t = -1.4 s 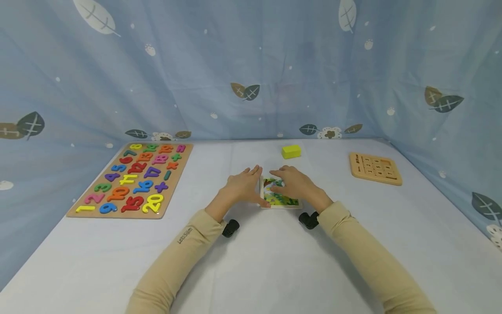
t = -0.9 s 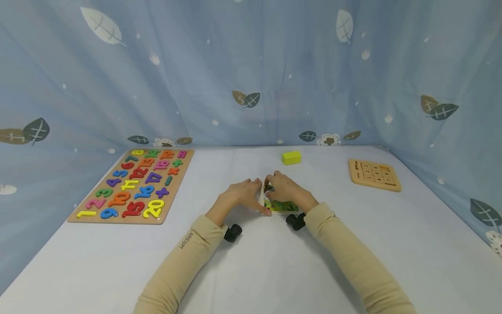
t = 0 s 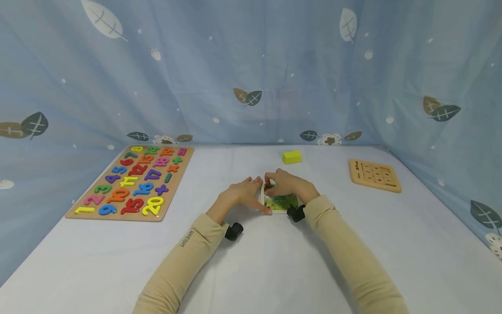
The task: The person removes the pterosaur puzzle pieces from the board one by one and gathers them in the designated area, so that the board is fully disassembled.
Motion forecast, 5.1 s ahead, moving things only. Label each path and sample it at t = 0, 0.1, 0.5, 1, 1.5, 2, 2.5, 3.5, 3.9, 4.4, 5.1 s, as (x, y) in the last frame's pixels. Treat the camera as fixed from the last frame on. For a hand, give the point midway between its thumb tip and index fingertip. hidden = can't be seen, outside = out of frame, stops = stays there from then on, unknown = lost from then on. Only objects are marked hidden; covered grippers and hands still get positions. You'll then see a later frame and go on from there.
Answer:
puzzle corner piece with green and brown foliage: (269, 186) (270, 185) (270, 185) (270, 183) (270, 182) (270, 183) (273, 181) (305, 178) (309, 181) (310, 185) (308, 187)
right hand: (264, 192) (264, 192) (262, 192) (262, 192) (262, 190) (264, 189) (268, 185) (300, 181) (306, 185) (307, 187) (307, 190)

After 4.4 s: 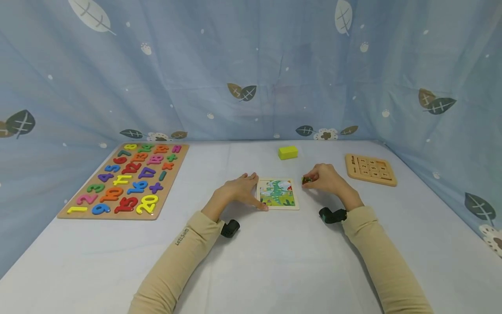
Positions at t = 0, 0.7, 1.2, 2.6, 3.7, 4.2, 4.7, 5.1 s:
right hand: (303, 183) (303, 185) (285, 180) (269, 184) (271, 182) (271, 183) (275, 186) (279, 181)

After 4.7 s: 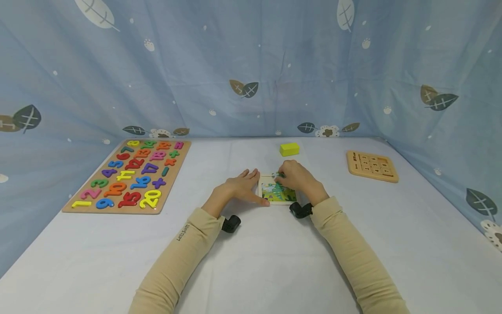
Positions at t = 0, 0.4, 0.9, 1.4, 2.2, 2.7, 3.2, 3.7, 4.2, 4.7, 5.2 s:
puzzle edge piece with teal dinosaur pattern: (279, 175) (284, 173) (298, 168) (315, 173) (318, 177) (318, 179) (318, 181) hidden hidden hidden hidden
right hand: (277, 182) (281, 178) (295, 170) (313, 175) (319, 180) (318, 180) (313, 175) (290, 179) (283, 182) stops

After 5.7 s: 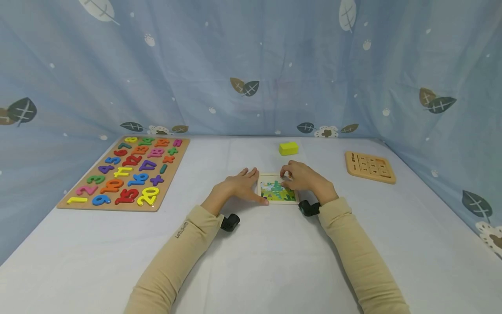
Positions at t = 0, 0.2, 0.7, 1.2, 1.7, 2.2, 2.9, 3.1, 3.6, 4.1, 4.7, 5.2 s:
pale blue puzzle corner piece with red spot: (288, 178) (287, 178) (287, 177) (287, 176) (287, 178) (288, 178) (289, 179) (289, 179) (289, 179) (288, 178) (293, 173) (308, 170)
right hand: (280, 182) (280, 182) (278, 183) (278, 183) (280, 183) (281, 182) (285, 183) (285, 184) (286, 184) (282, 182) (286, 176) (303, 172)

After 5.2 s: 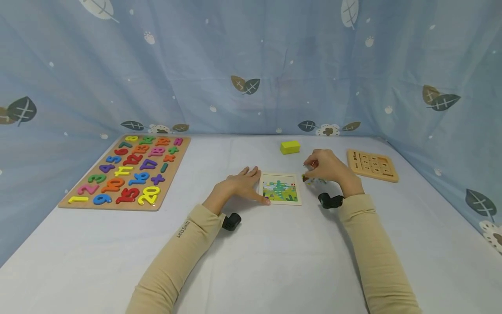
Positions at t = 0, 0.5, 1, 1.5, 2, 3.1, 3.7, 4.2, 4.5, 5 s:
pale blue puzzle corner piece with red spot: (310, 168) (326, 171) (336, 175) (338, 178) stops
right hand: (305, 171) (321, 173) (333, 177) (336, 179) (334, 180) (333, 177) (323, 167) (314, 165) (298, 168) (270, 178)

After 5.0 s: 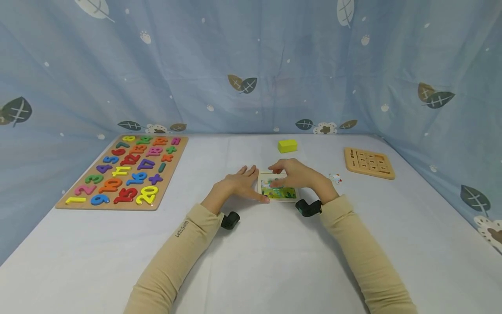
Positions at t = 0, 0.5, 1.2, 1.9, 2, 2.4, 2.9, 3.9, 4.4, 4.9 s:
pale puzzle edge piece with teal wing pattern: (266, 185) (267, 184) (268, 183) (267, 182) (267, 182) (269, 177) (277, 171) (304, 176) (305, 185) (306, 188)
right hand: (268, 177) (259, 184) (261, 188) (262, 186) (262, 186) (263, 183) (272, 179) (302, 182) (306, 190) (307, 192)

